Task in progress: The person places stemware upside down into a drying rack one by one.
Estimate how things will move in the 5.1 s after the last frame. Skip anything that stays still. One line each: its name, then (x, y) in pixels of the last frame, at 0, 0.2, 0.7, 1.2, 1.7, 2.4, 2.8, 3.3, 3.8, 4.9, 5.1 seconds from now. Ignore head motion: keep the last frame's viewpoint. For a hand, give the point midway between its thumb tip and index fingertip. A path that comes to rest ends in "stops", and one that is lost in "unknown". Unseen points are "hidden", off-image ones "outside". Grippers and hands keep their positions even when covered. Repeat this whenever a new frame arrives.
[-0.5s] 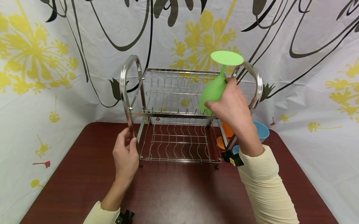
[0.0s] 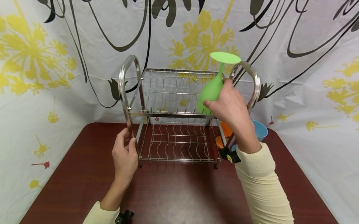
right hand: (219, 91) (218, 91) (218, 91) (218, 87) (218, 87) (216, 93) (217, 102) (218, 112) (222, 119) (227, 133) (228, 135)

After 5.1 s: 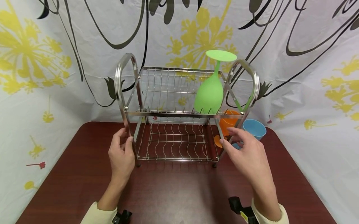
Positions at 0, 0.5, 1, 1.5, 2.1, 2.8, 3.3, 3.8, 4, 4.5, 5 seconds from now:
blue plastic wine glass: (253, 131) (253, 131) (253, 131) (253, 131) (253, 131) (253, 131) (253, 131) (247, 135) (247, 135) (248, 135) (250, 136)
right hand: (227, 134) (232, 138) (236, 141) (239, 138) (250, 137) (260, 138) (259, 134) (258, 130) (258, 130) unknown

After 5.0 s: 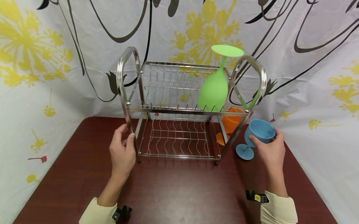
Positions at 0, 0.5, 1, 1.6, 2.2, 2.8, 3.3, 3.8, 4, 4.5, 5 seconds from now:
blue plastic wine glass: (256, 136) (255, 137) (252, 139) (252, 141) (251, 146) (249, 150) (242, 152) (239, 153) (238, 154) (232, 153) (224, 153)
right hand: (267, 131) (266, 133) (264, 135) (266, 138) (267, 142) (264, 146) (257, 148) (253, 148) (252, 149) (245, 148) (236, 147)

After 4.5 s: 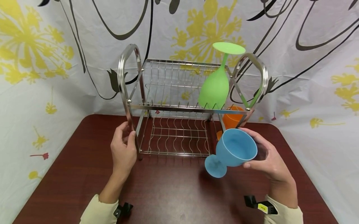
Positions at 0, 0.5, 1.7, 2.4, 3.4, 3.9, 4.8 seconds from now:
blue plastic wine glass: (233, 151) (225, 150) (206, 145) (198, 144) (196, 143) (195, 142) (192, 140)
left hand: (135, 127) (136, 127) (135, 127) (136, 127) (128, 129) (131, 131) (151, 132)
right hand: (246, 146) (237, 145) (216, 143) (208, 142) (206, 144) stops

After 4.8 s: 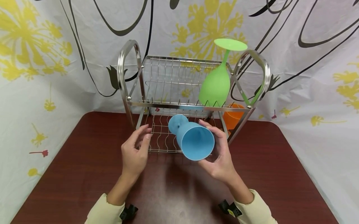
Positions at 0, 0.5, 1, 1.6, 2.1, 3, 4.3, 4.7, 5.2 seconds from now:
blue plastic wine glass: (192, 138) (190, 140) (186, 141) (184, 141) (181, 143) (178, 144) stops
left hand: (151, 130) (153, 128) (159, 131) (166, 133) (171, 135) (175, 138) (177, 141) (179, 143) (181, 144)
right hand: (204, 142) (200, 145) (194, 149) (191, 151) (188, 156) (187, 161) (184, 156) (185, 151) (184, 150)

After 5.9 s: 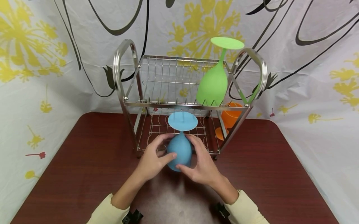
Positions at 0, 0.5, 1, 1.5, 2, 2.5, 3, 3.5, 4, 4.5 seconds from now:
blue plastic wine glass: (180, 146) (182, 143) (183, 143) (184, 143) (189, 139) (189, 138) (189, 136) (190, 133) (192, 127) (192, 121)
left hand: (179, 144) (167, 138) (160, 133) (150, 129) (141, 127) (132, 123) (129, 122) (131, 119) stops
right hand: (184, 150) (185, 149) (187, 148) (188, 149) (193, 147) (194, 146) (193, 142) (194, 138) (194, 132) (197, 127)

